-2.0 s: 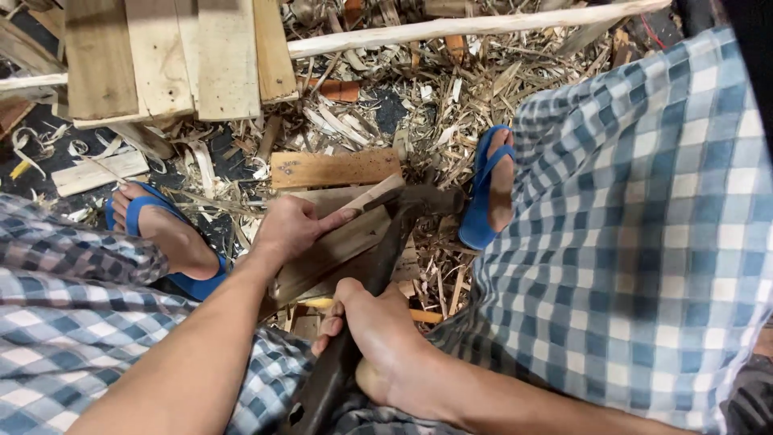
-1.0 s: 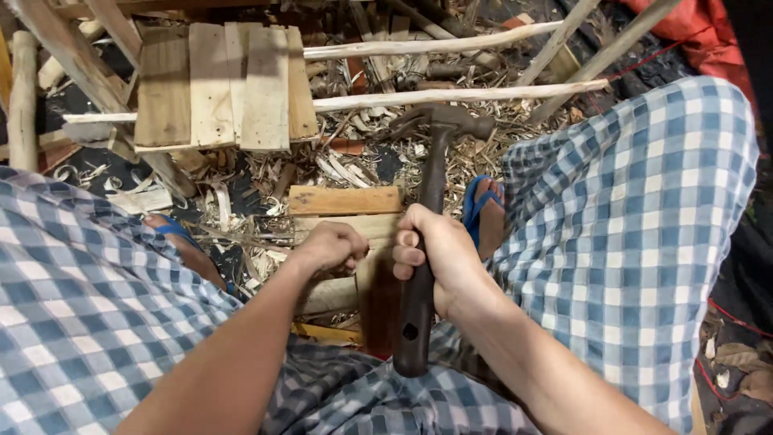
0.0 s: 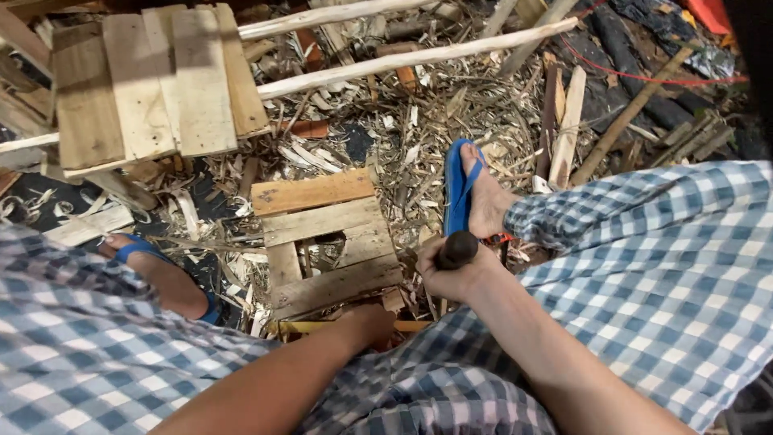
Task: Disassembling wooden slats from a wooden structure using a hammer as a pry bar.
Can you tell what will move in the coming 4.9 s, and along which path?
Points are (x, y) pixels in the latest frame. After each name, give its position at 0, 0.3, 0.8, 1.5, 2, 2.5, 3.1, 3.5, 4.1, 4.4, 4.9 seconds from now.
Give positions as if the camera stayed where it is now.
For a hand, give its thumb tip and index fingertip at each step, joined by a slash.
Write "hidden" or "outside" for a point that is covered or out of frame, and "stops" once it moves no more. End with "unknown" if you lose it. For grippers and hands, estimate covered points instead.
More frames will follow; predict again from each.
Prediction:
claw hammer with dark handle: (458, 250) (453, 253) (446, 258) (458, 220) (423, 220) (358, 211) (345, 156) (355, 155) (382, 152) (393, 151) (346, 157)
nailed-together wooden slats: hidden hidden hidden (387, 303) (246, 175) (228, 188) (237, 147) (269, 141) (293, 136) (305, 136) (287, 140)
left hand: (387, 348)/(384, 331) (380, 342)/(380, 323) (383, 327)/(380, 326) (354, 308)/(370, 272) (234, 191)/(202, 175) (236, 189)/(199, 174) (198, 76)/(203, 90) (233, 52)/(233, 66) (274, 49)/(278, 53) (295, 58)/(308, 84) (263, 55)/(281, 76)
right hand: (443, 239)/(456, 241) (448, 241)/(461, 245) (440, 248)/(449, 247) (455, 196)/(453, 197) (416, 203)/(410, 203) (346, 231)/(346, 226) (347, 229)/(336, 205) (363, 226)/(350, 201) (396, 221)/(396, 217) (412, 222)/(406, 207) (358, 237)/(352, 184)

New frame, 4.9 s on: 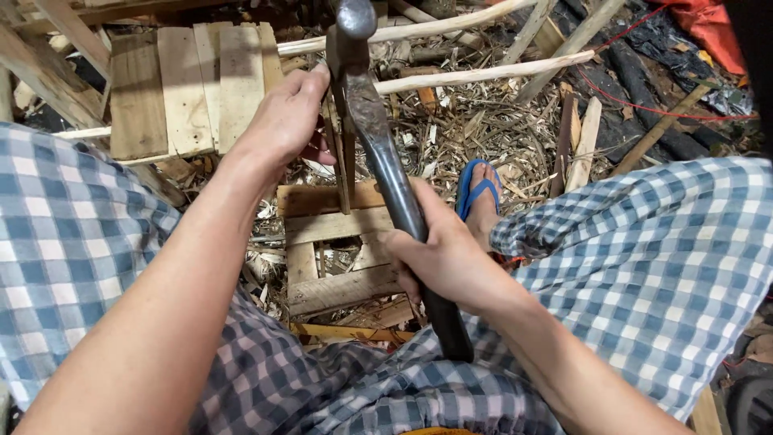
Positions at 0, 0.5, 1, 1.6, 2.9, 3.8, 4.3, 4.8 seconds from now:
claw hammer with dark handle: (386, 163) (398, 162) (389, 157) (398, 160) (398, 182) (388, 192) (393, 195) (391, 209)
left hand: (320, 66)/(330, 86) (320, 58)/(308, 69) (316, 60)/(309, 63) (309, 63)/(305, 75) (313, 56)/(300, 119) (345, 119)/(319, 111) (339, 122)/(320, 121) (316, 115)/(305, 136)
right hand: (392, 239)/(388, 190) (394, 224)/(388, 196) (406, 229)/(396, 198) (396, 217)/(382, 181) (381, 229)/(385, 229) (373, 238)/(378, 247) (378, 237)/(382, 245) (376, 244)/(385, 250)

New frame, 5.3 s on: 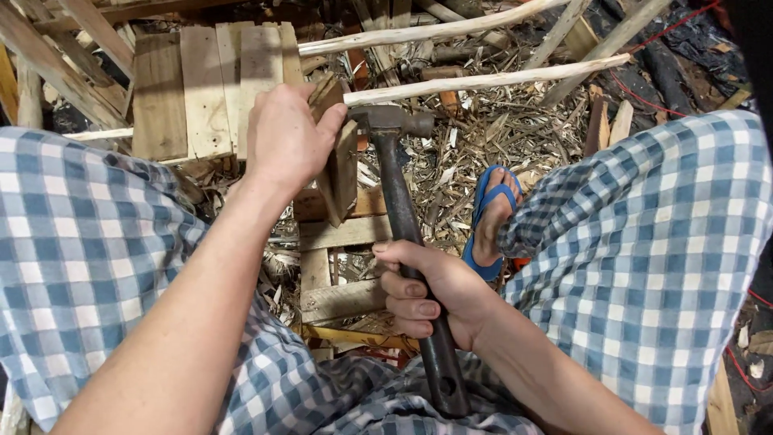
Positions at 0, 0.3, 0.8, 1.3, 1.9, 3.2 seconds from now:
claw hammer with dark handle: (403, 224) (418, 227) (419, 228) (411, 228) (418, 229) (391, 287)
nailed-together wooden slats: (337, 155) (354, 147) (347, 151) (330, 154) (332, 152) (287, 245)
left hand: (336, 114)/(324, 122) (367, 119)/(366, 111) (362, 107)/(358, 128) (341, 114)/(338, 131) (344, 106)/(338, 121) (321, 192)/(312, 183)
right hand: (387, 252)/(408, 273) (399, 245)/(412, 262) (400, 242)/(424, 263) (396, 242)/(406, 259) (401, 240)/(401, 258) (380, 293)/(391, 307)

